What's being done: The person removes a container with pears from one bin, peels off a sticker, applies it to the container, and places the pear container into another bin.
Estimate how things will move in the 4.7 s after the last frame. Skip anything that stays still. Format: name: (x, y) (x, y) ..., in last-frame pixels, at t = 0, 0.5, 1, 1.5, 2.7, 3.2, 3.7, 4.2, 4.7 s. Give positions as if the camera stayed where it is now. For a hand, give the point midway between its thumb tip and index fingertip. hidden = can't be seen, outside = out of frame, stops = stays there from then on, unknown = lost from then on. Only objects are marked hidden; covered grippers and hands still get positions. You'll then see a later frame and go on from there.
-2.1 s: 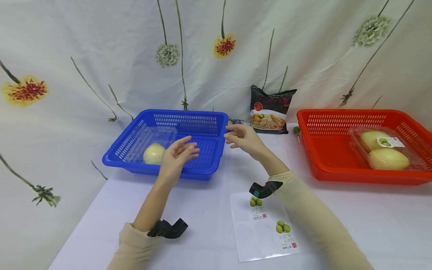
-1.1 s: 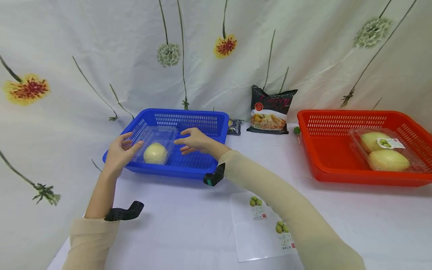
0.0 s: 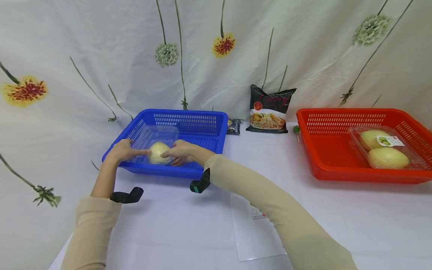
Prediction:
clear plastic container with one pear: (155, 145) (158, 139) (165, 131) (178, 129) (224, 125) (247, 125) (259, 133) (263, 139) (262, 145)
left hand: (132, 146) (133, 145) (139, 138) (151, 134) (195, 130) (217, 131) (230, 137) (236, 144) (237, 149)
right hand: (159, 150) (165, 149) (175, 137) (189, 133) (235, 131) (258, 133) (270, 140) (273, 146) (272, 151)

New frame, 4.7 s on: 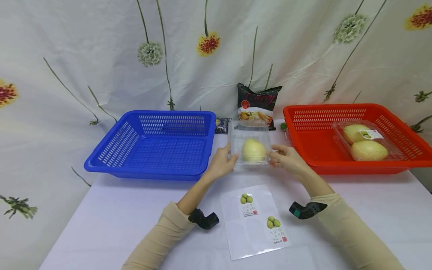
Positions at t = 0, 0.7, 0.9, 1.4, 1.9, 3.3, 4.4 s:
left hand: (225, 148) (225, 154) (225, 155) (225, 161) (224, 165) (218, 146) (222, 150)
right hand: (260, 149) (258, 154) (259, 146) (257, 132) (253, 129) (263, 146) (267, 151)

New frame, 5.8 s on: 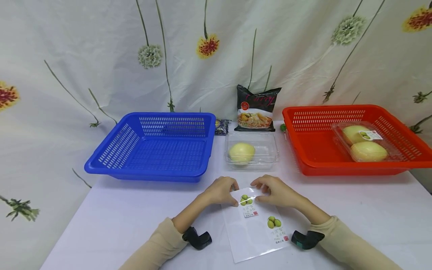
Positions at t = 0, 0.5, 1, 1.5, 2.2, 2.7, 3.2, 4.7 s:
pear label sticker: (248, 205) (248, 205) (251, 197) (251, 197) (246, 199) (252, 191) (253, 181) (249, 139)
white sticker backing sheet: (254, 223) (253, 215) (256, 214) (256, 213) (251, 211) (251, 215) stops
left hand: (229, 198) (232, 188) (234, 182) (232, 181) (228, 182) (230, 178) (239, 177) (238, 143)
right hand: (245, 193) (241, 192) (238, 188) (244, 188) (243, 191) (248, 183) (249, 173) (245, 142)

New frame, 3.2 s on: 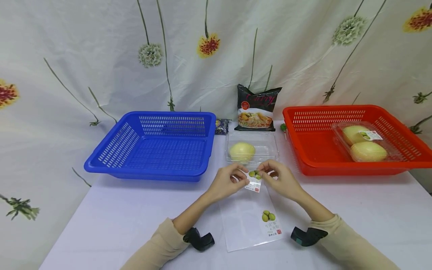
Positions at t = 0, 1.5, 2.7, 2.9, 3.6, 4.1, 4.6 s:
pear label sticker: (254, 181) (250, 139) (253, 143) stops
left hand: (239, 176) (239, 142) (241, 148) stops
right hand: (250, 172) (246, 142) (247, 147) stops

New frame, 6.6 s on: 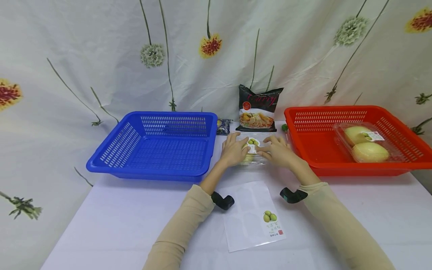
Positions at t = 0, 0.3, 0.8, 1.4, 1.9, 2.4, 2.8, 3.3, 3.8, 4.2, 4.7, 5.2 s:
clear plastic container with one pear: (253, 149) (253, 149) (253, 149) (253, 149) (251, 149) (249, 149) (248, 150) (250, 151) (251, 146) (254, 135) (263, 124) (279, 117)
pear label sticker: (253, 146) (253, 146) (253, 145) (253, 145) (252, 145) (250, 142) (249, 143) (250, 144) (252, 140) (254, 128) (264, 116) (281, 108)
left hand: (240, 142) (239, 141) (230, 135) (225, 136) (222, 141) (222, 147) (223, 152) (228, 159) (229, 154) (229, 143) (238, 131) (257, 123)
right hand: (249, 152) (249, 158) (257, 165) (251, 170) (253, 168) (254, 164) (256, 159) (259, 156) (260, 152) (264, 142) (276, 128) (294, 119)

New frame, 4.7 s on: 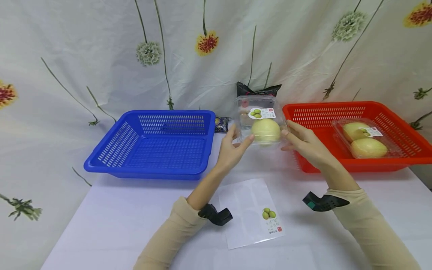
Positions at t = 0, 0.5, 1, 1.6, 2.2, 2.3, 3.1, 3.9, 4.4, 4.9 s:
clear plastic container with one pear: (261, 121) (277, 114) (294, 112) (312, 114) (320, 119) (322, 121) (321, 129) (321, 137) stops
pear label sticker: (262, 113) (279, 105) (296, 102) (313, 104) (323, 109) (324, 111) (322, 119) (322, 127) stops
left hand: (236, 129) (255, 120) (272, 118) (291, 127) (302, 129) (303, 130) (308, 133) (313, 135) (316, 137) (319, 136)
right hand: (274, 126) (292, 116) (310, 113) (326, 113) (334, 117) (336, 119) (335, 124) (331, 131) (329, 131) (332, 136)

